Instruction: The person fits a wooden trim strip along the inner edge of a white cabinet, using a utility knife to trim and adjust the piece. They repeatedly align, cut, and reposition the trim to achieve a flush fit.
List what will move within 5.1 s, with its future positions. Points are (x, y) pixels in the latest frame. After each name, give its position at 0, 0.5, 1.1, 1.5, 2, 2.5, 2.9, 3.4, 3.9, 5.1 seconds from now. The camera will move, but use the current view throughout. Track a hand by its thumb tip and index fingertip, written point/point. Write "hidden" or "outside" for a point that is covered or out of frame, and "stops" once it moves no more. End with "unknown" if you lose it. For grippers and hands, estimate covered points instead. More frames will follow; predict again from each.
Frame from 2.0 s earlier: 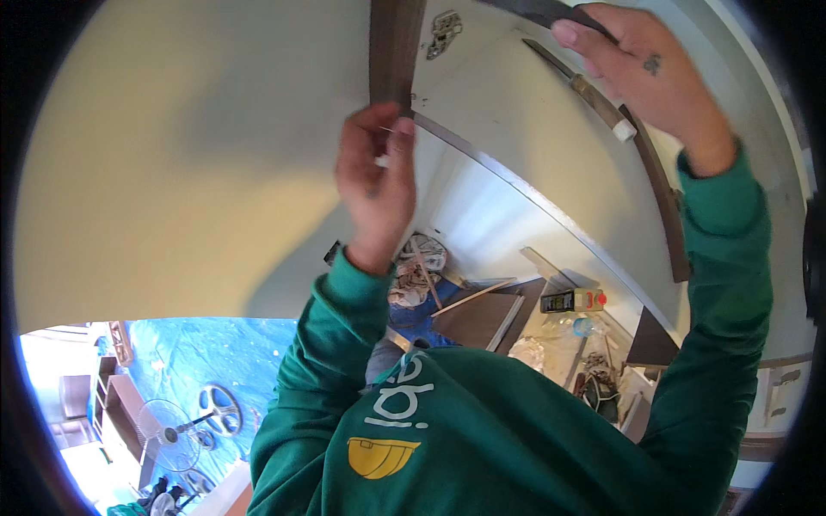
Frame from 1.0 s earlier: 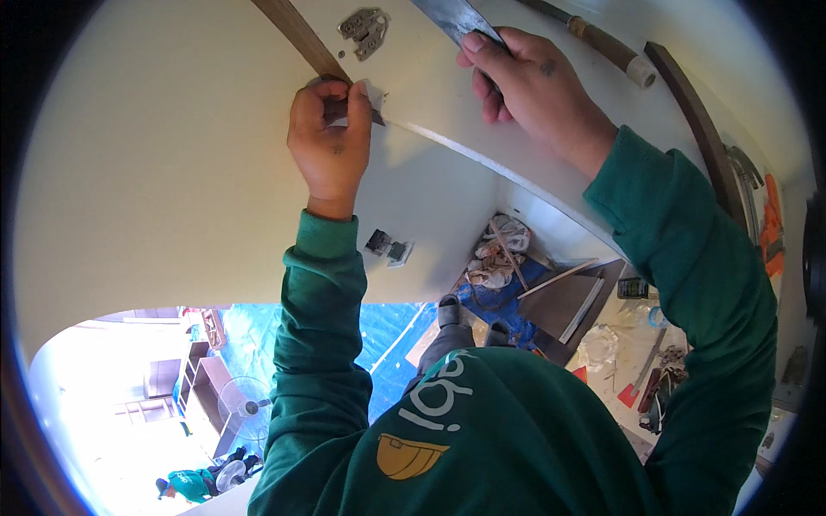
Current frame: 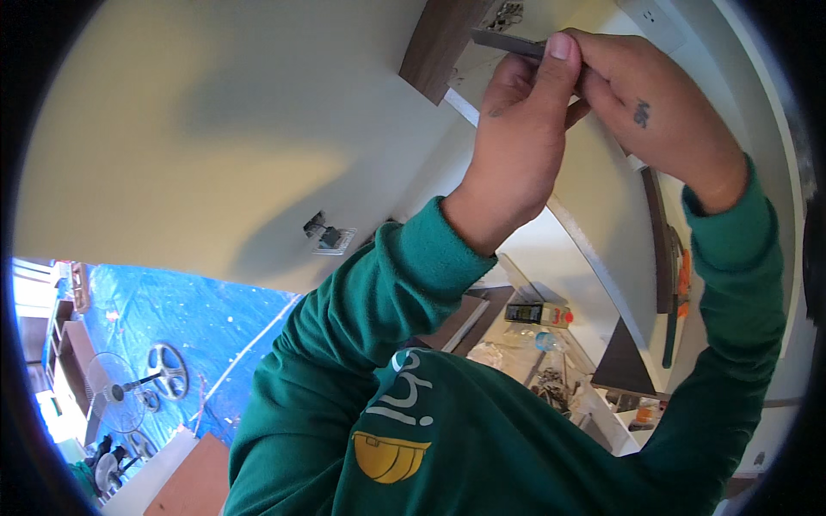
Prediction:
flat steel plane blade: (523, 48) (522, 22) (504, 18) (493, 29) (500, 22) (488, 31) (494, 30) (488, 38) (489, 23) (482, 41)
left hand: (546, 36)/(588, 54) outside/(583, 27) outside (502, 8)/(552, 13) (503, 6)/(556, 5) (492, 10)/(544, 4) (495, 13)/(547, 5) (494, 15)/(546, 16) (494, 6)/(547, 7) (481, 27)/(539, 10)
right hand: (588, 76)/(570, 55) (584, 40)/(597, 34) (559, 33)/(566, 20) (549, 33)/(552, 17) (559, 33)/(562, 17) (553, 31)/(558, 15) (545, 30)/(539, 6) (548, 44)/(560, 28) (508, 12)/outside (550, 52)/(563, 47)

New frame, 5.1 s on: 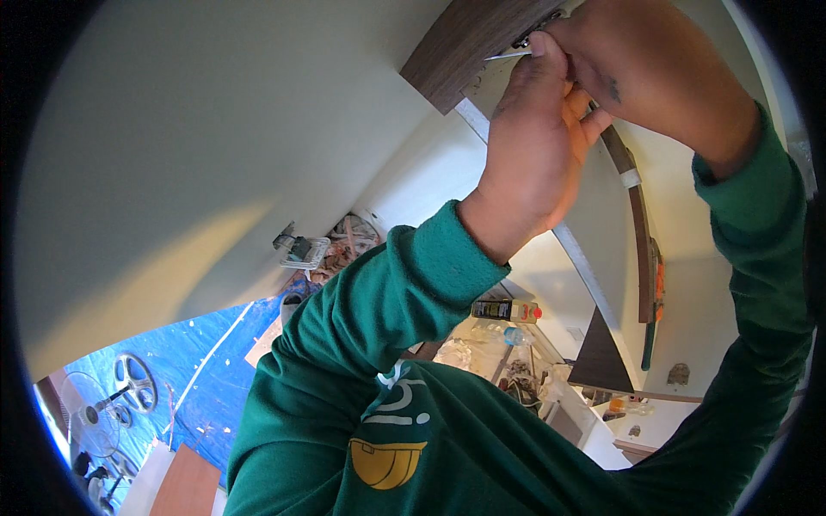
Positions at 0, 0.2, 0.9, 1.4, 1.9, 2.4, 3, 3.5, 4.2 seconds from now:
flat steel plane blade: (519, 54) (508, 70) (600, 148) (598, 145) (596, 145) (594, 143) stops
left hand: (525, 39)/(587, 31) (519, 49)/(581, 46) (486, 62)/(467, 57) (528, 1)/outside (492, 49)/(457, 39) (513, 13)/(478, 11) outside outside outside
right hand: (594, 82)/(606, 78) (588, 92)/(594, 83) (603, 145)/(578, 160) (605, 143)/(574, 151) (603, 141)/(573, 149) (600, 139)/(571, 147) (598, 138)/(572, 149) stops

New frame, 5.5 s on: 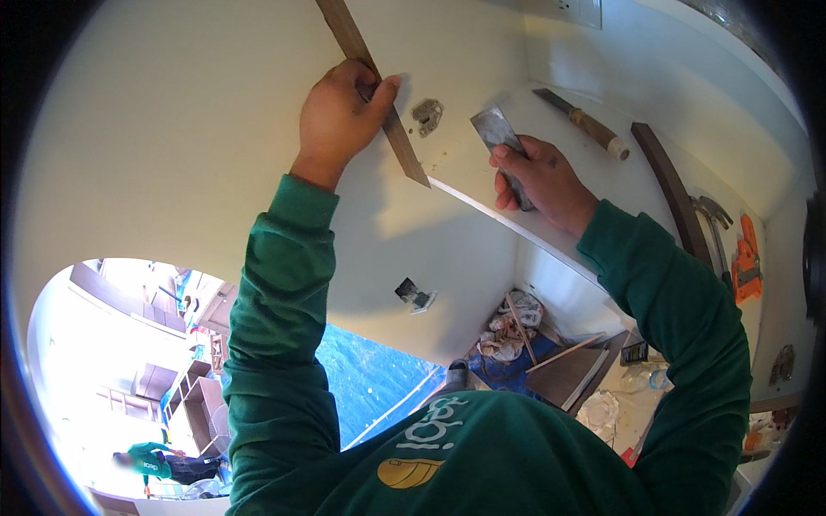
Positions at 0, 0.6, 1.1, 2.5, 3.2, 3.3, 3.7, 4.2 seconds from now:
flat steel plane blade: (506, 152) (505, 151) (504, 153) (430, 139) (432, 150) stops
left hand: (388, 81)/(368, 83) (380, 75)/(368, 76) (373, 112)/(370, 112) (421, 161)/(466, 145) (414, 140)/(451, 113) stops
right hand: (498, 149)/(497, 167) (499, 150)/(497, 167) (497, 152)/(497, 168) (442, 126)/(444, 118) (447, 132)/(446, 127) stops

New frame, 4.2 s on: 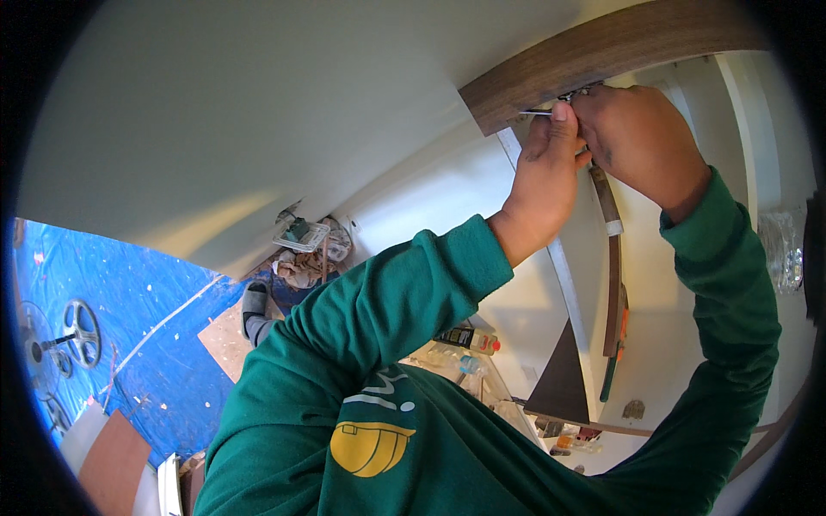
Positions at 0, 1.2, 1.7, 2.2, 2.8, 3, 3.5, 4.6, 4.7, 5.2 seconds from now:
flat steel plane blade: (542, 114) (541, 112) (538, 111) (535, 112) (531, 114) (542, 111) (529, 115) (520, 125) (521, 123) (604, 146)
left hand: (558, 101)/(585, 105) (553, 101)/(588, 106) (553, 98)/(593, 106) (544, 100)/(587, 102) (541, 103)/(582, 105) (556, 103)/(593, 108) (537, 105)/(577, 106) (531, 119)/(568, 125) (530, 118)/(565, 119) (495, 145)/(488, 119)
right hand: (588, 131)/(588, 118) (585, 126)/(588, 122) (582, 127)/(588, 122) (575, 123)/(583, 122) (567, 123)/(578, 124) (589, 136)/(595, 131) (570, 129)/(577, 126) (565, 143)/(575, 145) (559, 136)/(572, 140) (607, 163)/(613, 180)

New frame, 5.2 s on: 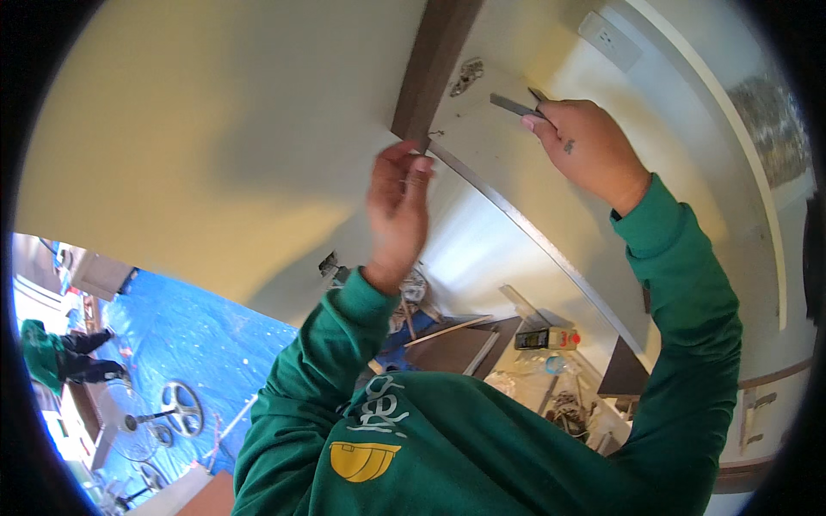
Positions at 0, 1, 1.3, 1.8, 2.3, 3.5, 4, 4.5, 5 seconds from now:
flat steel plane blade: (523, 110) (540, 153) (541, 152) (540, 151) (537, 151) (557, 144) (552, 145) stops
left hand: (423, 162)/(414, 144) (414, 125)/(427, 123) (403, 170)/(398, 166) (386, 178)/(421, 130) (397, 181)/(422, 132) (489, 156)/(480, 117) (498, 135)/(501, 105) outside (479, 73)/outside
right hand: (531, 124)/(552, 134) (546, 143)/(524, 159) (546, 143)/(526, 158) (544, 142)/(523, 157) (541, 143)/(521, 158) (567, 131)/(544, 138) (557, 131)/(543, 144) stops

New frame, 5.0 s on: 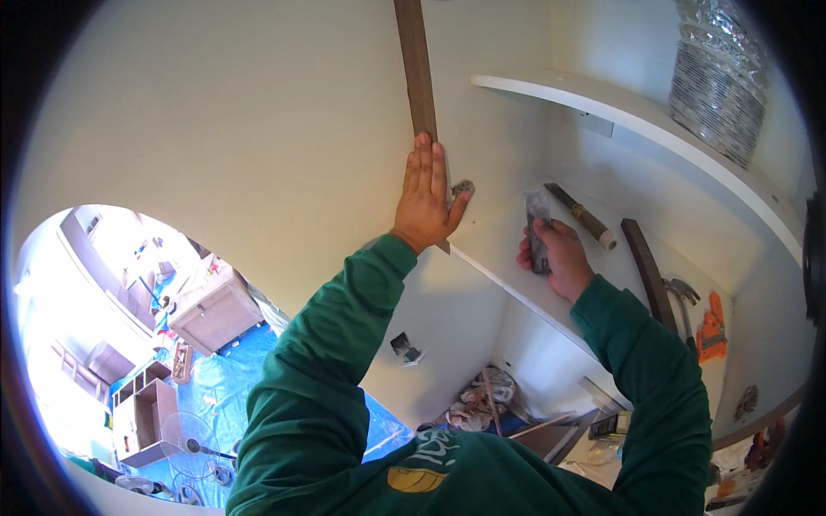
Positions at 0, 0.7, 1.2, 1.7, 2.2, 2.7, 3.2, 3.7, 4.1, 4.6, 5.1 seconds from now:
flat steel plane blade: (538, 231) (536, 231) (536, 231) (540, 231) (541, 243) (537, 239) (535, 233) (534, 232) (538, 231) (540, 203) (540, 205)
left hand: (465, 192)/(437, 145) (434, 124)/(414, 100) (442, 127)/(412, 91) (443, 182)/(439, 170) (450, 402)/(444, 415) (464, 451)/(457, 457) (460, 447)/(457, 446) (414, 396)/(418, 403) (426, 356)/(432, 365) (431, 237)/(455, 241) (444, 252)/(461, 255)
right hand: (538, 219)/(530, 232) (533, 222)/(526, 235) (534, 223)/(526, 235) (538, 224)/(532, 233) (539, 220)/(531, 227) (533, 217)/(527, 223) (531, 222)/(524, 230) (532, 223)/(526, 233) (537, 224)/(528, 234) (538, 194)/(532, 205) (540, 197)/(533, 205)

